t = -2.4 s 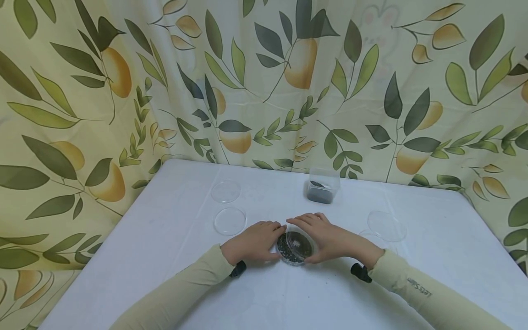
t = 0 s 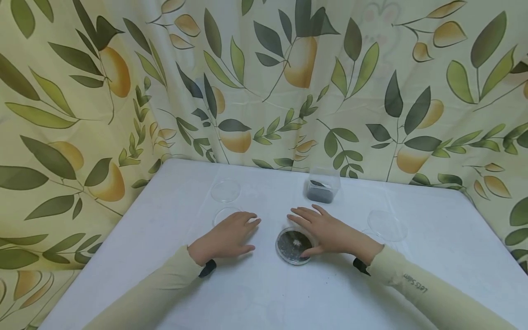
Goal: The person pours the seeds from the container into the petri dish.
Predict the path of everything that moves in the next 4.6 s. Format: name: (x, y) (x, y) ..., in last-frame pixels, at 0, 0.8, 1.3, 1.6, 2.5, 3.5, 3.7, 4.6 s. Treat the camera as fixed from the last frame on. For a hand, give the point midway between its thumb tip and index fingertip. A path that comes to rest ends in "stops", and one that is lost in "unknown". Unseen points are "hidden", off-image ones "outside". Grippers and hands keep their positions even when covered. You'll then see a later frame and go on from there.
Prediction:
left hand: (267, 233) (240, 214) (233, 214) stops
right hand: (304, 236) (329, 190) (339, 176) (342, 174) (344, 180) (340, 182) (339, 181) (336, 182)

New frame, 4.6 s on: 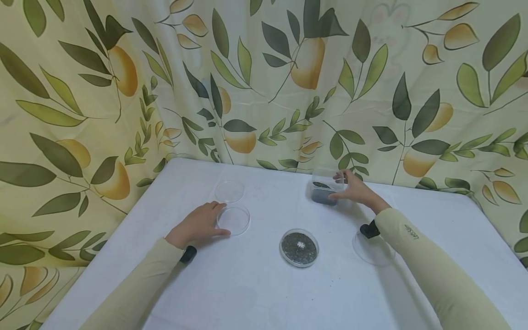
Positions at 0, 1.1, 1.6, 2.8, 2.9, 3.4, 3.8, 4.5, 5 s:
clear square seed container: (327, 187) (319, 183) (315, 185) (293, 178) (289, 178) (278, 178) (267, 183) (255, 187) (250, 190)
right hand: (341, 184) (335, 181) (329, 182) (307, 175) (304, 175) (292, 175) (283, 179) (271, 184) (266, 187)

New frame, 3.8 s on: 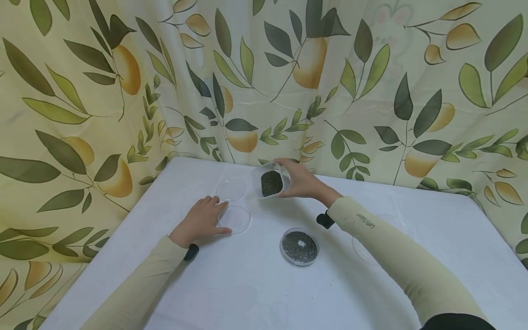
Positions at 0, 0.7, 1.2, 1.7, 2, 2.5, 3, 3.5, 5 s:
clear square seed container: (268, 182) (257, 186) (251, 188) (248, 192) (246, 193) (245, 195) (244, 196) (242, 195) (240, 196)
right hand: (284, 178) (272, 183) (267, 185) (264, 189) (262, 190) (259, 191) (258, 192) stops

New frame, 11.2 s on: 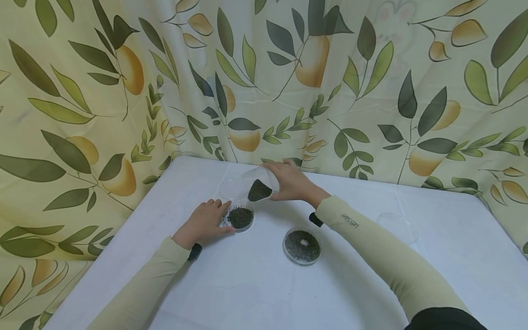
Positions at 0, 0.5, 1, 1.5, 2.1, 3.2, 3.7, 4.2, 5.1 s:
clear square seed container: (259, 185) (275, 182) (285, 182) (295, 184) stops
right hand: (274, 181) (291, 179) (300, 179) (310, 181) (315, 183) (298, 172) (264, 178) (251, 184) (246, 186)

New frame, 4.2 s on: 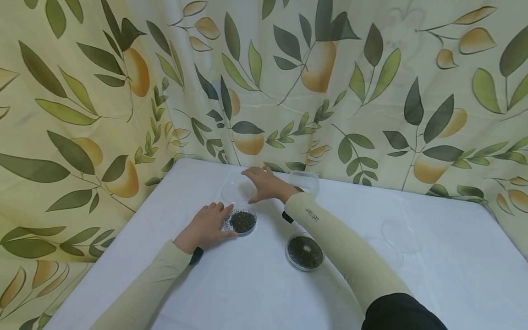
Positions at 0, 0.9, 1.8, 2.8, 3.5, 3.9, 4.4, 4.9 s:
clear petri dish lid: (236, 192) (235, 191) (238, 190) (254, 193) (258, 198) (252, 204) (242, 214) (238, 218)
right hand: (254, 187) (248, 190) (250, 189) (265, 191) (267, 195) (258, 201) (250, 210) (244, 217)

